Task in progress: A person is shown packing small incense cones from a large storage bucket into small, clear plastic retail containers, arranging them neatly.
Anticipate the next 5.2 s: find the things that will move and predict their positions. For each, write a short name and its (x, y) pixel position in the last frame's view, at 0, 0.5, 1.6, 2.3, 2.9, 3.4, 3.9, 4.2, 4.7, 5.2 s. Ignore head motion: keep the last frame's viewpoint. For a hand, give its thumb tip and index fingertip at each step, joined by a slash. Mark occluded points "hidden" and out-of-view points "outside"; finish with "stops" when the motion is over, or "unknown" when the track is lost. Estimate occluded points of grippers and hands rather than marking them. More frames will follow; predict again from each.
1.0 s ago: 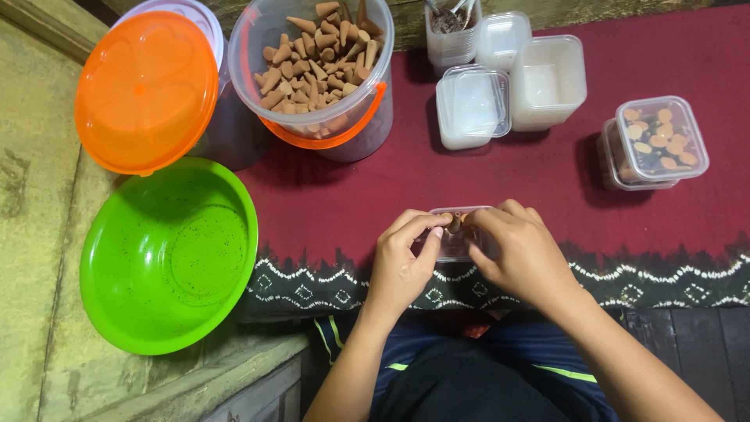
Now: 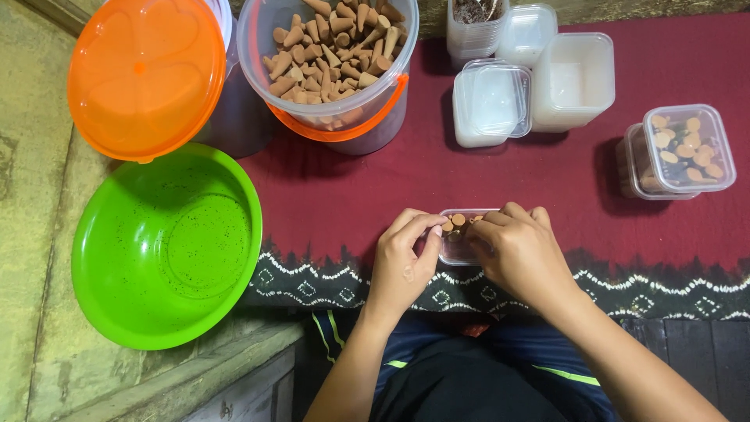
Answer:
right hand: (475, 246)/(477, 244) (473, 248)/(475, 248) (469, 250)/(475, 244) (475, 245)/(479, 240) (474, 261)/(480, 261) (468, 256)/(473, 257) (480, 251)/(486, 249) (514, 228)/(521, 209) (520, 234)/(518, 226) (519, 237)/(518, 226)

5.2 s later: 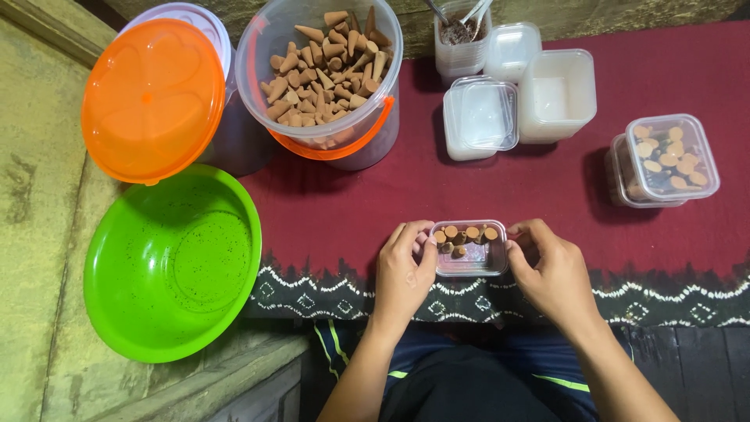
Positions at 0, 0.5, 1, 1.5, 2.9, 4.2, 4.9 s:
left hand: (430, 242)/(433, 226) (429, 246)/(428, 227) (428, 244)/(427, 227) (425, 241)/(430, 228) (435, 264)/(439, 222) (439, 251)/(451, 243) (435, 251)/(448, 239)
right hand: (512, 246)/(511, 235) (505, 246)/(507, 232) (506, 244)/(511, 229) (506, 242)/(506, 228) (464, 263)/(469, 257) (469, 263)/(468, 256) (464, 256)/(459, 244)

